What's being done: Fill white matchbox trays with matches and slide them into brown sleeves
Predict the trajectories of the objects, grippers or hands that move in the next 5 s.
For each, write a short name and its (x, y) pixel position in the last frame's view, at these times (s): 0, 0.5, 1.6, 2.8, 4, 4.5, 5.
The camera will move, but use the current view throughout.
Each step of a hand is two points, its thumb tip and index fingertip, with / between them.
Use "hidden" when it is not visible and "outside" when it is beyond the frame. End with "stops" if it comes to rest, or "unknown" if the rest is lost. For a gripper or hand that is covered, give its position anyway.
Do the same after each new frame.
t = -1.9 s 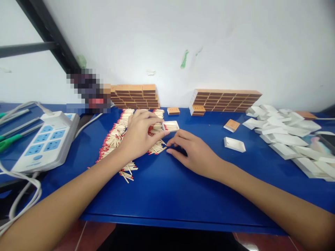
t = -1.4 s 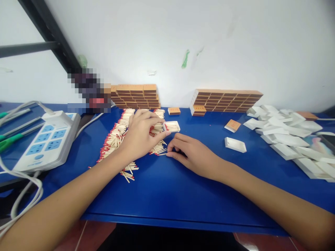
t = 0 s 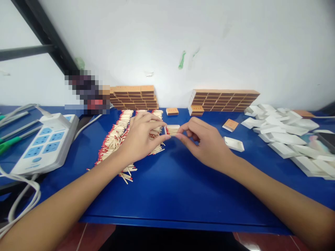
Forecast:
white matchbox tray: (172, 130) (171, 126) (168, 122) (169, 127) (167, 120) stops
small bunch of matches: hidden hidden hidden hidden hidden (163, 141) (172, 143)
left hand: (171, 137)/(168, 128) (168, 132)/(165, 124) (166, 128)/(162, 120) (165, 133)/(163, 124) (165, 126)/(160, 118) stops
right hand: (178, 136)/(178, 138) (166, 153)/(167, 156) (167, 154)/(167, 158) (166, 155)/(167, 157) (167, 143)/(169, 142) (170, 141)/(170, 145) (181, 144)/(180, 147)

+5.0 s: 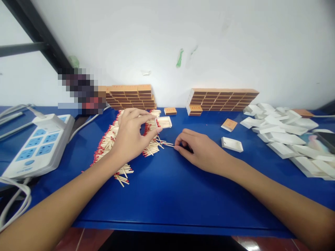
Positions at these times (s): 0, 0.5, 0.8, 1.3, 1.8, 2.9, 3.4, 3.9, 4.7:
white matchbox tray: (164, 123) (165, 123) (165, 123) (166, 130) (172, 132) (166, 123) (166, 124) (166, 125) (175, 138)
small bunch of matches: (169, 144) (167, 145) (172, 146) (173, 144) (173, 131) hidden hidden hidden hidden
small bunch of matches: hidden hidden hidden hidden hidden (161, 147) (167, 149) (167, 149) (175, 136)
left hand: (161, 129)/(158, 120) (162, 129)/(159, 120) (162, 129)/(159, 120) (163, 135)/(161, 126) (169, 138)/(167, 129) (163, 129)/(159, 121) (164, 130)/(159, 121) (164, 131)/(160, 122) (172, 144)/(170, 134)
right hand: (178, 145)/(178, 148) (174, 142)/(175, 146) (178, 143)/(180, 147) (180, 141)/(182, 145) (179, 134)/(180, 134) (167, 147)/(169, 148) (174, 146)/(175, 149) (171, 152)/(171, 149) (179, 134)/(180, 136)

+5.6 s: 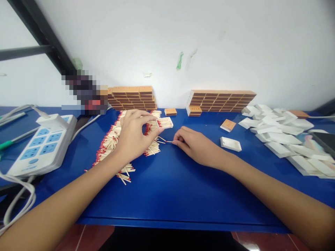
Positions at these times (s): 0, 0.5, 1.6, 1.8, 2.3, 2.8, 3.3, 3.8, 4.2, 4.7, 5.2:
white matchbox tray: (165, 123) (164, 122) (174, 135) (168, 126) (164, 122) (163, 122) (166, 129) (174, 135) (174, 137) (176, 140) (169, 129)
small bunch of matches: (168, 142) (161, 142) (174, 133) hidden hidden hidden hidden hidden hidden hidden hidden
small bunch of matches: hidden hidden hidden (176, 143) (174, 144) (173, 145) (175, 141) (174, 133) hidden hidden hidden
left hand: (163, 129)/(158, 121) (162, 127)/(158, 120) (171, 141)/(170, 131) (166, 132)/(162, 124) (161, 126)/(157, 121) (160, 127)/(157, 122) (163, 133)/(160, 126) (170, 140)/(168, 131) (172, 142)/(169, 132) (173, 145)/(172, 134) (167, 134)/(164, 126)
right hand: (174, 140)/(175, 144) (165, 141)/(167, 142) (180, 132)/(180, 135) (177, 132)/(178, 135) (161, 149)/(161, 150) (181, 146)/(182, 146) (182, 139)/(184, 142) (182, 133)/(182, 135) (180, 138)/(180, 140) (180, 138)/(180, 140) (177, 136)/(176, 137)

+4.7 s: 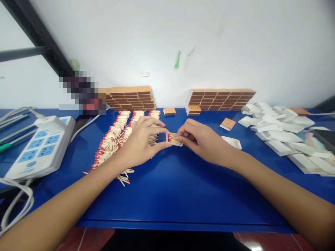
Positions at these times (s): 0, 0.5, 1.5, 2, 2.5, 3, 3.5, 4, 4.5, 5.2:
white matchbox tray: (175, 139) (168, 129) (165, 127) (172, 137) (173, 136) (171, 132) (170, 129) (172, 131) (171, 130) (170, 151)
brown matchbox sleeve: (227, 124) (227, 124) (227, 124) (227, 124) (227, 124) (227, 124) (204, 123) (188, 129) (188, 126) (179, 145)
small bunch of matches: hidden hidden (156, 160) (173, 135) hidden hidden hidden hidden hidden hidden
left hand: (172, 145)/(171, 134) (166, 134)/(163, 126) (164, 132)/(160, 124) (169, 142)/(167, 131) (171, 140)/(169, 131) (169, 138)/(166, 130) (167, 134)/(165, 126) (169, 136)/(167, 126) (168, 136)/(166, 129) (176, 161)/(172, 138)
right hand: (179, 138)/(179, 140) (176, 135)/(175, 137) (162, 156)/(165, 158) (184, 131)/(185, 134) (196, 122)/(197, 124) (230, 126)/(225, 118) (204, 129)/(204, 121) (188, 136)/(185, 127) (186, 134)/(184, 123) (182, 153)/(171, 131)

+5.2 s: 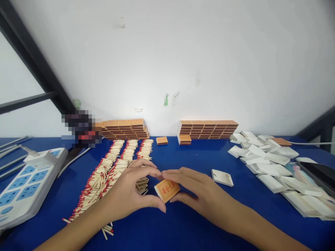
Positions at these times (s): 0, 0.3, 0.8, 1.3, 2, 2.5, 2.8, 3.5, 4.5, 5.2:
brown matchbox sleeve: (167, 190) (193, 142) stops
white matchbox tray with dark mark: (222, 178) (222, 178) (222, 178) (222, 178) (160, 171) (149, 152) (151, 155) (158, 164) (153, 154) (154, 153)
small bunch of matches: hidden hidden hidden hidden hidden (142, 196) (143, 195) (167, 160) hidden hidden
left hand: (165, 207)/(162, 177) (156, 175)/(158, 166) (156, 176)/(159, 170) (151, 170)/(154, 165) (153, 177)/(154, 164) (146, 159)/(144, 152) (148, 162)/(147, 153) (155, 173)/(155, 161) (151, 162)/(148, 152) (151, 162)/(148, 152)
right hand: (171, 198)/(160, 173) (192, 147)/(192, 139) (195, 142)/(199, 141) (228, 189)/(222, 173) (163, 178)/(158, 166) (149, 196)/(150, 196) (150, 195)/(152, 195) (175, 160)/(176, 162) (148, 198)/(150, 196) (146, 198)/(149, 201)

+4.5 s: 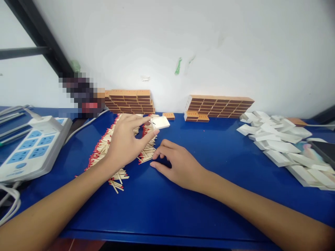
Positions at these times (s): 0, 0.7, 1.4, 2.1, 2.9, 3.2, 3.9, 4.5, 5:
white matchbox tray with dark mark: (160, 123) (161, 122) (162, 129) (168, 137) (161, 123) (161, 124) (162, 126) (168, 132) (167, 132)
small bunch of matches: hidden (145, 166) (156, 163) (169, 137) hidden hidden hidden hidden hidden
small bunch of matches: hidden hidden hidden hidden (145, 162) (146, 161) (145, 170) (169, 131) (167, 133)
left hand: (158, 130)/(155, 121) (158, 130)/(155, 121) (159, 136)/(156, 127) (165, 146)/(165, 131) (160, 130)/(155, 119) (159, 131)/(155, 120) (160, 133)/(156, 121) (164, 141)/(163, 126) (164, 140)/(163, 125)
right hand: (154, 164)/(155, 162) (152, 164)/(155, 166) (163, 157)/(164, 162) (176, 138)/(175, 139) (152, 164)/(149, 163) (152, 163)/(149, 161) (151, 166)/(151, 170) (177, 129)/(176, 132) (174, 133)/(172, 135)

